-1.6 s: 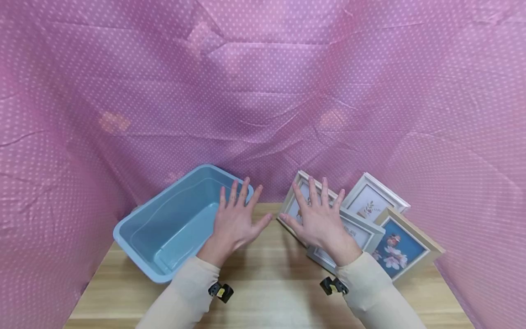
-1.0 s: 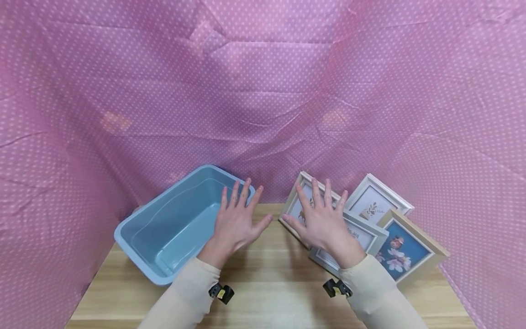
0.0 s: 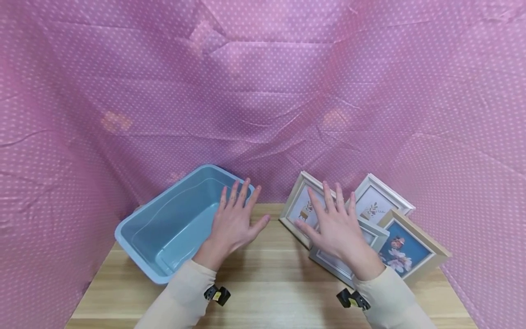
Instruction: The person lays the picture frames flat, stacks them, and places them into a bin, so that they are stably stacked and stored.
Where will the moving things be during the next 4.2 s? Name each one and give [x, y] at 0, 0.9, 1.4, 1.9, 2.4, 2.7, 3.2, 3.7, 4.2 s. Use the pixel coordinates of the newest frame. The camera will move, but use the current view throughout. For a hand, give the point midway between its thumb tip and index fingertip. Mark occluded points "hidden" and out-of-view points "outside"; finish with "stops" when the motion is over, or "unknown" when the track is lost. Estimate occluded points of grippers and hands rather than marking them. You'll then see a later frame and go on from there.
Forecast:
right hand: [298, 204] [314, 208] [327, 207] [342, 207] [355, 213] [363, 217] [379, 224] [386, 229] [388, 234]

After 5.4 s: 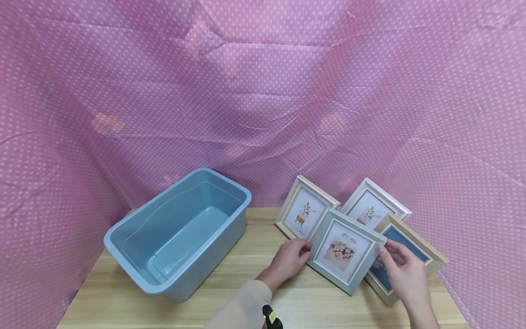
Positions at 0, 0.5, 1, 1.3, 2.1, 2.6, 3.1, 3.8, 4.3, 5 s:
gray-green picture frame with pink flower print: [344, 250] [344, 251] [344, 254] [343, 254] [334, 257] [325, 259] [323, 258] [319, 258] [320, 255] [315, 255]
left hand: [307, 252] [307, 252] [307, 254] [306, 255] [298, 250] [297, 248] [298, 250] [291, 259] [283, 268] [274, 271]
right hand: [379, 243] [379, 245] [379, 245] [379, 242] [371, 240] [362, 239] [359, 239] [355, 238] [356, 237] [349, 238]

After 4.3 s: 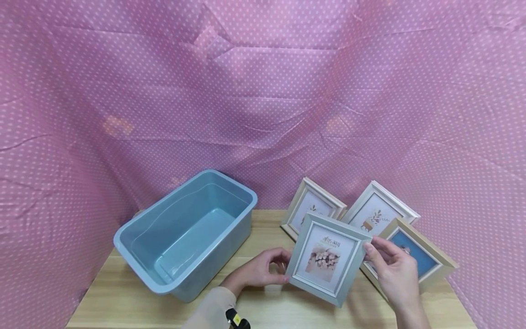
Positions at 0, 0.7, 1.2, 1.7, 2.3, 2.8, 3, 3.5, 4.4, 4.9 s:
gray-green picture frame with pink flower print: [326, 257] [321, 257] [316, 256] [310, 256] [304, 256] [300, 258] [299, 259] [297, 260] [292, 265] [291, 269]
left hand: [289, 270] [280, 272] [275, 268] [264, 261] [255, 255] [251, 249] stops
right hand: [363, 239] [356, 240] [356, 242] [352, 247] [347, 258] [342, 265] [341, 269] [336, 275] [328, 283] [326, 289]

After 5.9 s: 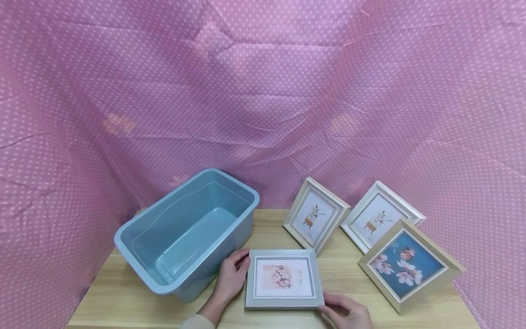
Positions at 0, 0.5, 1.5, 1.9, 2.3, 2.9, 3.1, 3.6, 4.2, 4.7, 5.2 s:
left hand: [246, 253] [244, 254] [243, 255] [244, 252] [248, 247] [260, 240] [264, 237] [272, 232] [278, 228] stops
right hand: [315, 301] [310, 306] [312, 303] [317, 289] [326, 266] [340, 238] [344, 229] [347, 213] [343, 205] stops

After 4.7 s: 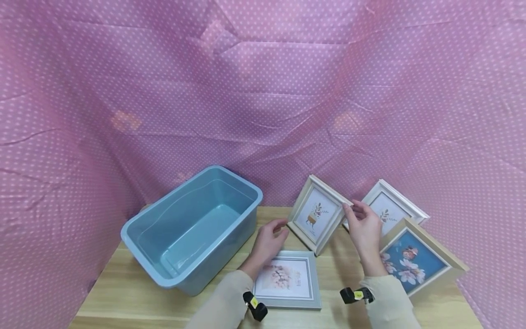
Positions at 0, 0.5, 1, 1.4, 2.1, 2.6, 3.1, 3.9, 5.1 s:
cream picture frame with deer print: [317, 214] [317, 214] [318, 214] [319, 213] [318, 213] [316, 218] [313, 222] [308, 229] [308, 234]

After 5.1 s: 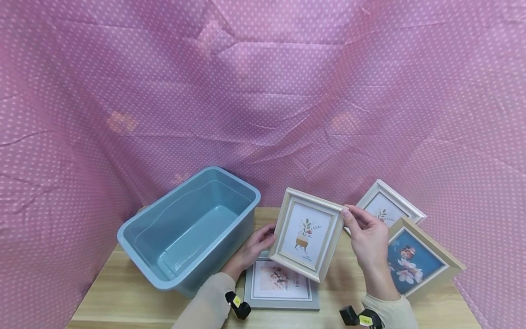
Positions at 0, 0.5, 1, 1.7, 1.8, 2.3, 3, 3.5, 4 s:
cream picture frame with deer print: [306, 234] [309, 232] [309, 233] [305, 235] [305, 235] [303, 237] [298, 244] [296, 249] [292, 254]
left hand: [273, 228] [274, 241] [271, 250] [262, 248] [261, 248] [258, 247] [251, 244] [247, 243] [245, 242]
right hand: [341, 208] [343, 207] [344, 207] [345, 217] [344, 218] [343, 224] [341, 242] [339, 256] [334, 269]

